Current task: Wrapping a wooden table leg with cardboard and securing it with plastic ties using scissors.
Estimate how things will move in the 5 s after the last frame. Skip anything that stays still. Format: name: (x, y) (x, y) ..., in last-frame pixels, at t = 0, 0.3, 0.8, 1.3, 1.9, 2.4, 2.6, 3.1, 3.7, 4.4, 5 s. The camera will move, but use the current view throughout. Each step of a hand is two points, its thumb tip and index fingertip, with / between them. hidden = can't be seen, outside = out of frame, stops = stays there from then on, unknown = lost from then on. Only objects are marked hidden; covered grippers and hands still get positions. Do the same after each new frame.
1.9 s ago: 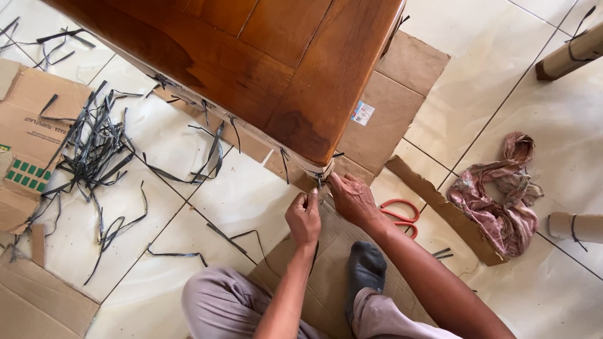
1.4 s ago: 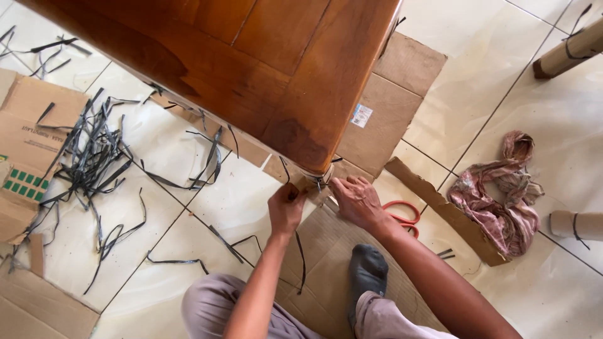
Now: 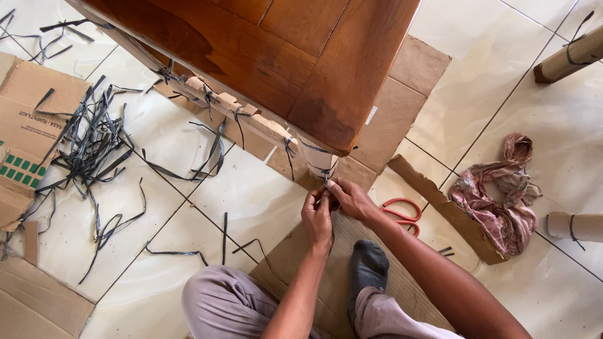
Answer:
black plastic tie: (330, 202) (333, 212) (328, 229) (343, 221) (359, 231) (356, 230) (357, 230) (354, 229) (357, 231) (356, 233) (344, 199)
left hand: (326, 193)/(327, 188) (332, 203)/(336, 194) (328, 191)/(326, 191) (327, 196)/(325, 190) (329, 197)/(326, 190) (315, 185)/(320, 186) (323, 183)/(323, 187) (322, 184)/(323, 188) (324, 185)/(324, 183) (321, 184)/(322, 185) (321, 180)/(318, 176)
right hand: (326, 182)/(328, 195) (324, 187)/(324, 198) (327, 190)/(323, 196) (337, 184)/(334, 184) (334, 189)/(329, 186) (331, 184)/(329, 184) (331, 185)/(330, 183) (331, 184)/(333, 187) (328, 187)/(328, 184) (333, 186)/(333, 183) (347, 196)/(342, 191)

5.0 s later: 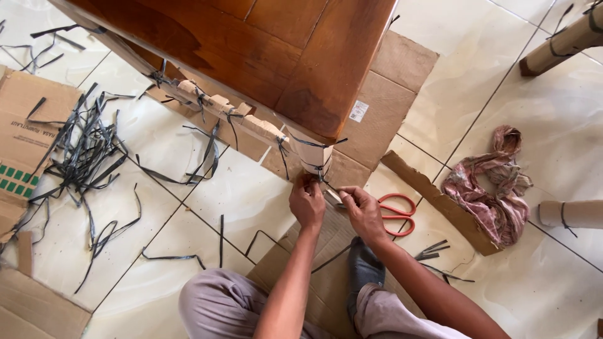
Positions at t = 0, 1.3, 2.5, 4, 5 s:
black plastic tie: (337, 198) (316, 250) (317, 253) (341, 221) (373, 174)
red-handled scissors: (388, 212) (382, 217) (363, 222) (372, 219) (372, 219)
wooden table with cardboard-wrapped legs: (264, 41) (264, 41) (264, 41) (264, 41) (256, 29)
left hand: (315, 180)/(311, 176) (323, 192)/(323, 193) (315, 191)/(315, 196) (331, 210)/(332, 207) (347, 134)/(299, 114)
right hand: (340, 194)/(334, 190) (400, 230)/(399, 210) (373, 227)/(367, 223) (337, 232)/(332, 213) (370, 182)/(366, 185)

